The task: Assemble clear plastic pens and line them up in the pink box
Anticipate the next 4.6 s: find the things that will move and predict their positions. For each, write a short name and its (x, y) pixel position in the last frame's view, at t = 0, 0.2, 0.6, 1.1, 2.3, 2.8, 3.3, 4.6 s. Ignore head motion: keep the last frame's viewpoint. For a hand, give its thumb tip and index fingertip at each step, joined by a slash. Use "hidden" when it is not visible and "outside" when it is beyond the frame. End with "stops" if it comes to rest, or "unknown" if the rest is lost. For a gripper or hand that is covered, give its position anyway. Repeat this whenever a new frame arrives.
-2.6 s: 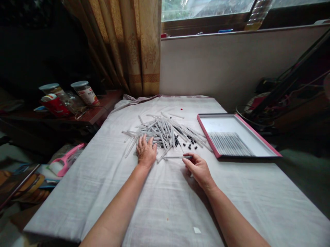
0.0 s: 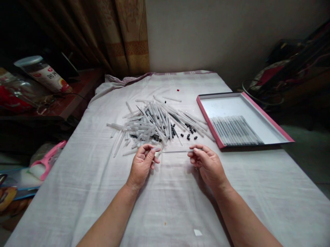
clear plastic pen: (176, 151) (176, 150) (175, 161) (173, 163) hidden (248, 129) hidden hidden
clear pen cap: (155, 150) (156, 150) (163, 159) (163, 162) hidden hidden hidden hidden
left hand: (157, 149)/(153, 149) (158, 150)/(154, 149) (167, 160)/(167, 158) (168, 165)/(169, 162) (165, 157)/(164, 153) (165, 158)/(164, 153) (165, 158)/(165, 153) (158, 159)/(161, 152)
right hand: (191, 148)/(190, 148) (193, 147)/(191, 147) (185, 164)/(182, 163) (180, 166)/(174, 167) unknown

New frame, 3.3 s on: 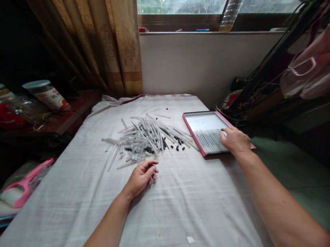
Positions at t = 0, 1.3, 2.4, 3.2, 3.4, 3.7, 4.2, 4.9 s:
clear plastic pen barrel: hidden (157, 159) (151, 160) (151, 161) (152, 162) (151, 163) (154, 163) (145, 159)
black ink refill: hidden hidden (177, 141) (173, 152) (174, 152) (172, 154) (157, 159) hidden
left hand: (158, 166)/(158, 163) (153, 167)/(154, 160) (150, 165)/(153, 160) (150, 164)/(152, 159) (150, 164)/(152, 159) (151, 165)/(153, 160) (154, 167)/(156, 163) (142, 160)/(143, 157)
right hand: (220, 133)/(219, 131) (166, 157)/(165, 158) (184, 150)/(183, 151) (187, 145)/(187, 146) (188, 144)/(188, 146) (183, 147)/(183, 148) (158, 166)/(156, 152) (163, 157)/(160, 150)

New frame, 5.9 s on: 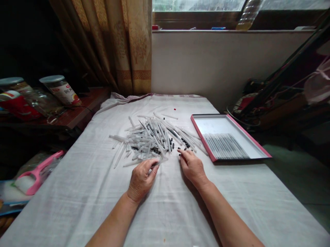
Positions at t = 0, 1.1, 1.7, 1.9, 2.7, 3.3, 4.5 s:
clear plastic pen barrel: (157, 163) (165, 165) (166, 164) (166, 165) (165, 164) (166, 167) (165, 165)
black pen end plug: (180, 154) (177, 159) (175, 160) (175, 161) (174, 162) (174, 166) (173, 163)
left hand: (157, 166)/(159, 162) (162, 170)/(165, 164) stops
right hand: (181, 155)/(177, 152) (179, 158)/(176, 158) (177, 160)/(174, 159) (177, 161)/(174, 160) (173, 162)/(173, 162) (174, 163)/(177, 174) (174, 164)/(171, 163)

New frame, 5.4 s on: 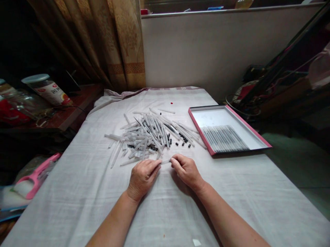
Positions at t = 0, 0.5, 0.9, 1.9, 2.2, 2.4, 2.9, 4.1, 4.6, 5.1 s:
clear plastic pen barrel: (163, 162) (163, 162) (164, 158) (170, 154) (171, 154) (171, 154) (165, 162) (163, 164) (242, 123) (240, 137)
black pen end plug: (170, 161) (169, 161) (178, 155) hidden hidden hidden hidden hidden hidden hidden
clear pen cap: hidden hidden hidden hidden hidden (152, 154) (152, 161) (154, 162) hidden hidden
left hand: (160, 167)/(162, 162) (159, 167)/(162, 162) (155, 164)/(156, 159) (151, 153)/(152, 150) (152, 152)/(153, 150) (152, 157)/(153, 154) (154, 163)/(154, 160) (156, 165)/(156, 159) (157, 167)/(158, 162) (151, 164)/(153, 167)
right hand: (172, 159)/(172, 166) (172, 161)/(170, 163) (179, 155)/(177, 158) (176, 158)/(171, 155) (175, 158)/(171, 155) (177, 159)/(169, 154) (171, 165)/(166, 164) (170, 167)/(165, 166) (244, 129)/(244, 128) (241, 137)/(239, 136)

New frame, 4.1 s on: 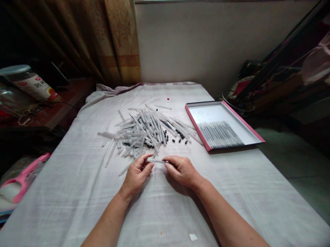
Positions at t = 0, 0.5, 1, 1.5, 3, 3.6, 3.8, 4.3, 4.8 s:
clear plastic pen barrel: (160, 161) (237, 119) (235, 133) hidden hidden hidden hidden hidden hidden
black ink refill: hidden hidden hidden hidden (173, 128) (176, 128) (169, 149) (166, 151) (165, 152)
left hand: (153, 163)/(153, 156) (153, 165)/(155, 159) (147, 162)/(149, 165) (128, 165)/(126, 163) (126, 154)/(126, 152) (124, 152)/(121, 151) stops
right hand: (167, 164)/(162, 163) (240, 125)/(239, 124) (236, 133)/(234, 132) (225, 127)/(222, 124) (181, 137)/(181, 136) (183, 138)/(182, 138) (184, 148)/(182, 147) (183, 151)/(181, 150) (181, 152)/(180, 151)

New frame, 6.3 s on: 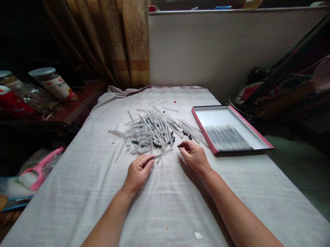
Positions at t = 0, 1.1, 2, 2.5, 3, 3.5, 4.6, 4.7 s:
clear plastic pen barrel: (160, 155) (165, 159) stops
black pen end plug: (179, 146) (176, 156) (177, 158) stops
right hand: (179, 148)/(178, 147) (178, 158)/(174, 156) (178, 160)/(176, 160) (178, 160)/(175, 157) (178, 158)/(179, 167) (178, 161)/(178, 166) (179, 157)/(179, 165) (179, 157)/(180, 166)

